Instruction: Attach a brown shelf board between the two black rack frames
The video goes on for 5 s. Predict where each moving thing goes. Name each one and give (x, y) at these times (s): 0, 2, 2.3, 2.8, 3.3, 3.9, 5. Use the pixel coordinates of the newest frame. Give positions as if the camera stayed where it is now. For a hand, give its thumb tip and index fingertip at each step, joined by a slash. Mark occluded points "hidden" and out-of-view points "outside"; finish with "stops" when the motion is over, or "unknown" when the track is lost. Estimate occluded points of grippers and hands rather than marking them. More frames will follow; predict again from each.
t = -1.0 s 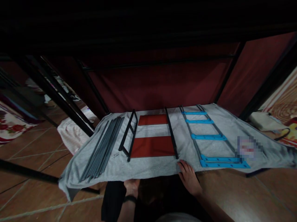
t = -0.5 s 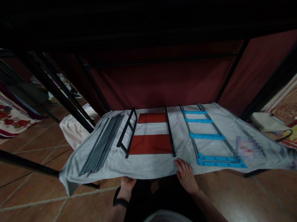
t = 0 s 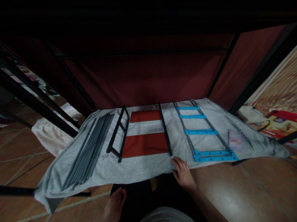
black metal rack side frame: (164, 128) (169, 124) stops
right hand: (175, 170)/(172, 160) (174, 147)/(173, 149) (174, 146)/(174, 148) (173, 148)/(173, 149) unknown

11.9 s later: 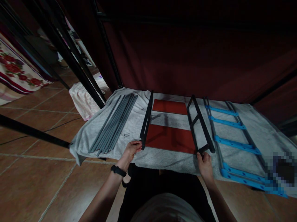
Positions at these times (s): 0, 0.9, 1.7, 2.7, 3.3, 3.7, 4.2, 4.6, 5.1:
right hand: (199, 155)/(200, 152) (153, 147)/(150, 148) (155, 146)/(149, 147) stops

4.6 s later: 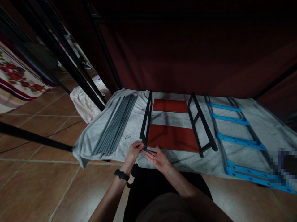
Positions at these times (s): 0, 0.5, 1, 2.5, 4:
left hand: (146, 144)/(144, 146) (146, 145)/(144, 146) (146, 145)/(145, 145) (157, 152)/(157, 149) (195, 151)/(198, 152)

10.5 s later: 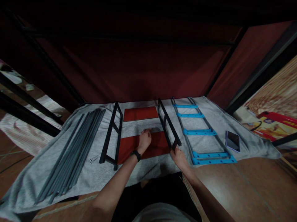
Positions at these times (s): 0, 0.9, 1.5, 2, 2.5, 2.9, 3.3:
wide brown shelf board: (143, 147) (142, 147) (143, 153) (146, 153) (146, 153) (145, 153) (143, 153)
left hand: (149, 134)/(150, 131) (154, 137)/(152, 133) (152, 149)/(152, 146) (124, 157)/(127, 155) (116, 158)/(120, 156) (115, 157)/(117, 155) (117, 156)/(117, 154)

